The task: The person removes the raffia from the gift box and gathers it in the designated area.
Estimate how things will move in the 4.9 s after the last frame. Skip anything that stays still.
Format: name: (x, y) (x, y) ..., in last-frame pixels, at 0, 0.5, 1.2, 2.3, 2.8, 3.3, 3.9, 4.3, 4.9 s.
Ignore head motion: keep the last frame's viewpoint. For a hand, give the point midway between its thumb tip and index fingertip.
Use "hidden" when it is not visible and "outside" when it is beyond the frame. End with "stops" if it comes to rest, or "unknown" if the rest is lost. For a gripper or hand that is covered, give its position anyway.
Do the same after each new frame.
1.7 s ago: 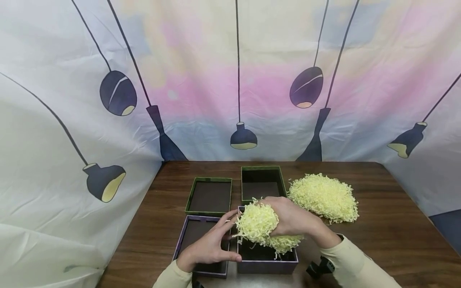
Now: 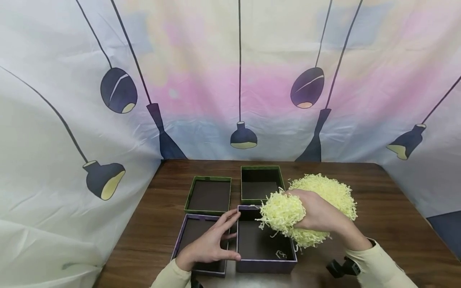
bunch of pale yellow raffia: (289, 216) (297, 218) (303, 223) (314, 231) (317, 236) (317, 240) (320, 244) (320, 247) (320, 247)
right hand: (281, 213) (291, 213) (297, 217) (309, 224) (311, 230) (313, 233) (316, 238) stops

